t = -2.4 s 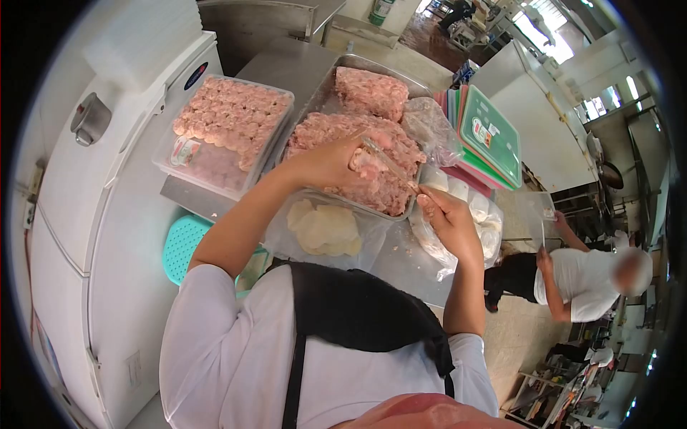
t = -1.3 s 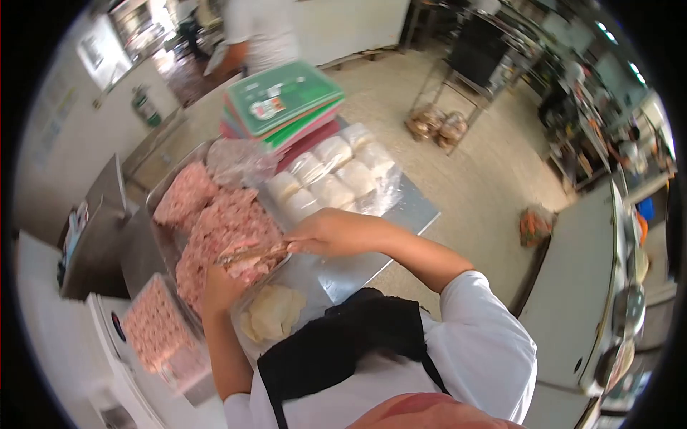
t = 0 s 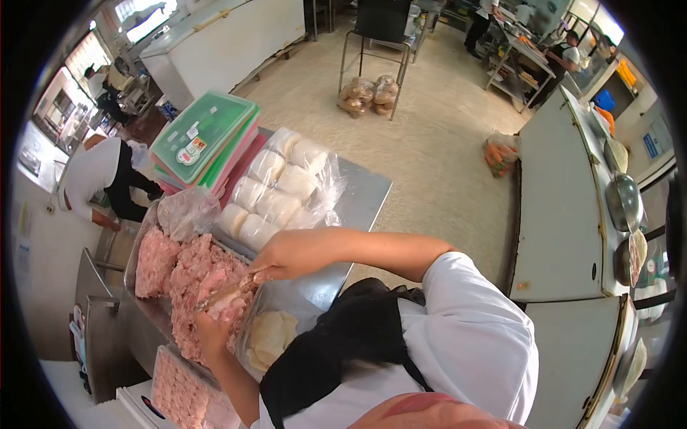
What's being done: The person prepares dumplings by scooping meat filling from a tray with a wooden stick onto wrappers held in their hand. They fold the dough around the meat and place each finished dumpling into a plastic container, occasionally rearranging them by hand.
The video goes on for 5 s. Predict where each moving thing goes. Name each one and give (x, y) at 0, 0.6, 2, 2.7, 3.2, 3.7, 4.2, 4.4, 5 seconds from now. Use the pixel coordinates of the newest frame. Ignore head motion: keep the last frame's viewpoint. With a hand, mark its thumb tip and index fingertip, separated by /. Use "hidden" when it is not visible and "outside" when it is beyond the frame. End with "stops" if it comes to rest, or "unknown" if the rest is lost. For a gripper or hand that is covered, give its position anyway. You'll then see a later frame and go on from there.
wooden filling stick: (230, 292) (231, 296) (213, 296) (214, 323) (209, 311) (214, 334) (250, 279) (249, 292) (228, 301)
meat dumpling: (224, 307) (223, 309) (197, 326) (194, 326) (188, 329) (199, 342) (202, 353) (210, 352) (216, 336)
left hand: (236, 300)/(224, 281) (234, 306)/(221, 293) (210, 327)/(185, 307) (210, 323)/(190, 303) (204, 327)/(176, 316) (213, 334)/(195, 322) (214, 346)/(200, 342) (221, 345)/(207, 342) (229, 330)/(214, 324)
right hand: (264, 278)/(260, 275) (271, 284)/(262, 283) (251, 290)/(241, 284) (251, 314)/(242, 305) (245, 303)/(230, 291) (242, 315)/(227, 311) (256, 266)/(266, 252) (256, 272)/(266, 259) (243, 272)/(237, 269)

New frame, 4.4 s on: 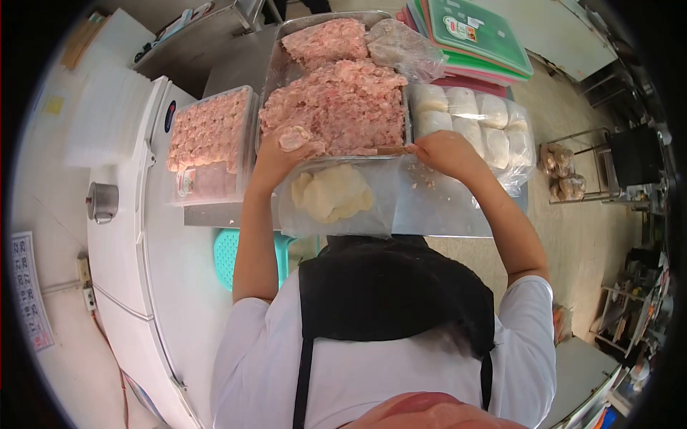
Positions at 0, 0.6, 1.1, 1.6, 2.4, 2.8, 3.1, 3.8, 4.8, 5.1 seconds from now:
wooden filling stick: (384, 149) (377, 133) (347, 139) (296, 141) (238, 154) (284, 145) (306, 132) (407, 125) (414, 140) (397, 151)
meat dumpling: (294, 138) (326, 136) (315, 129) (268, 135) (188, 156) (211, 171) (225, 167) hidden hidden hidden
left hand: (311, 146)/(304, 130) (345, 149)/(338, 128) (333, 142)/(327, 125) (281, 150)/(283, 120) (195, 170)/(195, 146) (217, 181)/(207, 156) (232, 173)/(217, 148) (237, 173)/(220, 153) (334, 197)/(337, 181) (337, 191)/(337, 181)
right hand: (412, 148)/(427, 152) (422, 138)/(417, 129) (385, 153)/(378, 137) (334, 160)/(330, 146) (258, 171)/(266, 160) (296, 164)/(304, 155) (317, 149)/(329, 146) (428, 125)/(443, 126) (436, 140)/(452, 141) (411, 150)/(426, 154)

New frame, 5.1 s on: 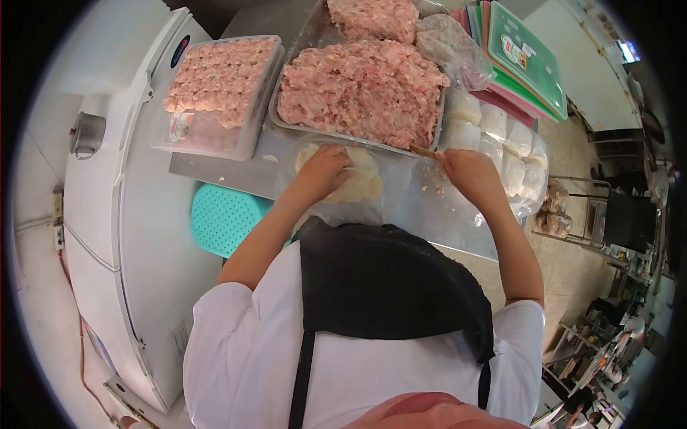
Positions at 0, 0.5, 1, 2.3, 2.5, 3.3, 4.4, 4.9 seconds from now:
wooden filling stick: (425, 152) (435, 98) (400, 134) (398, 105) (385, 101) (390, 120) (427, 123) (418, 129)
meat dumpling: hidden (340, 150) (339, 140) (331, 85) (343, 76) (358, 97) (365, 89) (348, 86)
left hand: (347, 174)/(350, 163) (336, 154)/(336, 146) (339, 138)/(348, 128) (307, 60)/(337, 59) (313, 53)/(346, 55) (365, 125)/(386, 95) (371, 109)/(382, 73) (356, 95)/(354, 68)
right hand: (441, 156)/(452, 165) (443, 101)/(453, 107) (404, 128)/(410, 143) (424, 134)/(425, 121) (426, 137)/(422, 118) (431, 162)/(427, 143) (453, 177)/(449, 169) (429, 162)/(430, 156)

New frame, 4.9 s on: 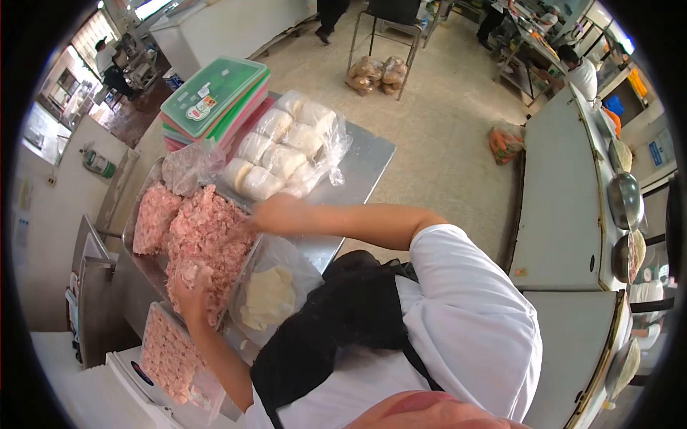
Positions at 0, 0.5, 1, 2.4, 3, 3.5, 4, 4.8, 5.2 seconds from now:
wooden filling stick: (231, 236) (214, 250) (216, 253) (207, 259) (220, 248) (195, 291) (207, 255) (231, 266) (230, 257)
meat dumpling: (193, 276) (200, 273) (197, 275) (203, 292) (186, 375) (200, 376) (193, 382) hidden hidden
left hand: (200, 273)/(182, 266) (213, 270)/(196, 260) (210, 266)/(190, 255) (219, 284)/(195, 275) (197, 375)/(176, 378) (209, 374)/(184, 375) (195, 382)/(184, 377) (275, 300)/(267, 291) (235, 303)/(227, 297)
right hand: (258, 233)/(256, 229) (255, 235)/(245, 229) (255, 235)/(247, 230) (235, 227)/(227, 226) (245, 236)/(242, 233) (219, 290)/(217, 281) (234, 259)/(233, 248) (237, 258)/(245, 250) (229, 250)/(236, 241)

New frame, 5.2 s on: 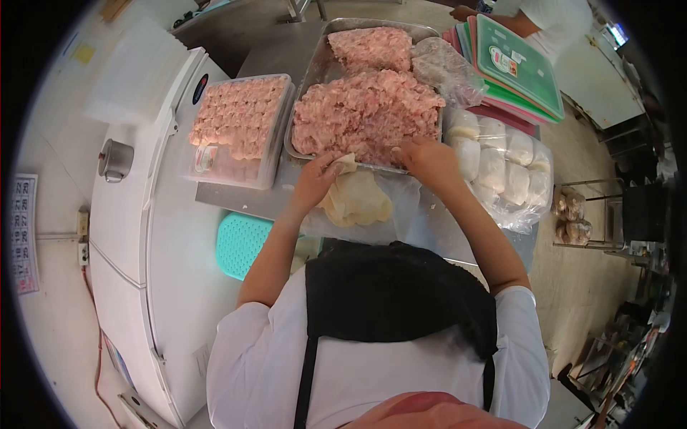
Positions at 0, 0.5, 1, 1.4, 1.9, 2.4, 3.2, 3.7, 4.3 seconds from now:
wooden filling stick: (391, 153) (404, 150) (400, 162) (403, 134) (415, 149) (407, 149) (376, 122) (369, 131) (403, 116)
meat dumpling: (343, 163) (336, 142) (360, 173) (348, 135) (360, 169) (347, 132) (342, 100) (340, 104) (358, 102)
left hand: (339, 171)/(341, 160) (333, 152)/(331, 144) (363, 178)/(360, 166) (330, 129)/(340, 122) (362, 170)/(363, 168) (339, 126)/(344, 125) (312, 75)/(348, 78) (306, 81)/(343, 83) (366, 117)/(357, 77)
right hand: (399, 151)/(409, 154) (415, 154)/(417, 163) (412, 163)/(422, 167) (428, 146)/(431, 152) (418, 144)/(426, 147) (409, 149)/(408, 155) (394, 144)/(397, 130) (398, 158)/(395, 139) (433, 137)/(428, 138)

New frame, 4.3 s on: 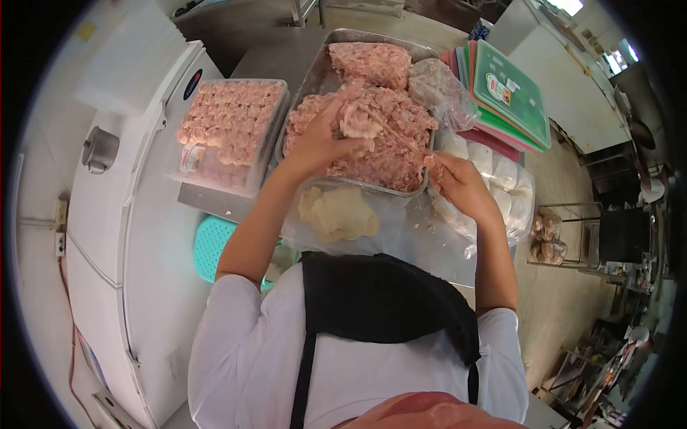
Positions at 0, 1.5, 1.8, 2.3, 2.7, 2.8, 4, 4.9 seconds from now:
wooden filling stick: (401, 139) (411, 134) (369, 157) (266, 160) (298, 147) (318, 152) (419, 142) (401, 175)
meat dumpling: (361, 122) (357, 129) (331, 148) (250, 146) (197, 145) (190, 149) hidden hidden
left hand: (367, 138)/(362, 96) (368, 152)/(358, 110) (347, 174)/(342, 130) (260, 168)/(256, 139) (201, 161)/(198, 137) (193, 160)/(188, 137) (323, 213)/(332, 194) (321, 171)/(327, 161)
right hand: (429, 164)/(423, 163) (445, 163)/(443, 151) (411, 183)/(409, 164) (305, 183)/(299, 163) (312, 184)/(318, 173) (328, 190)/(333, 177) (440, 157)/(448, 163) (417, 178)/(420, 181)

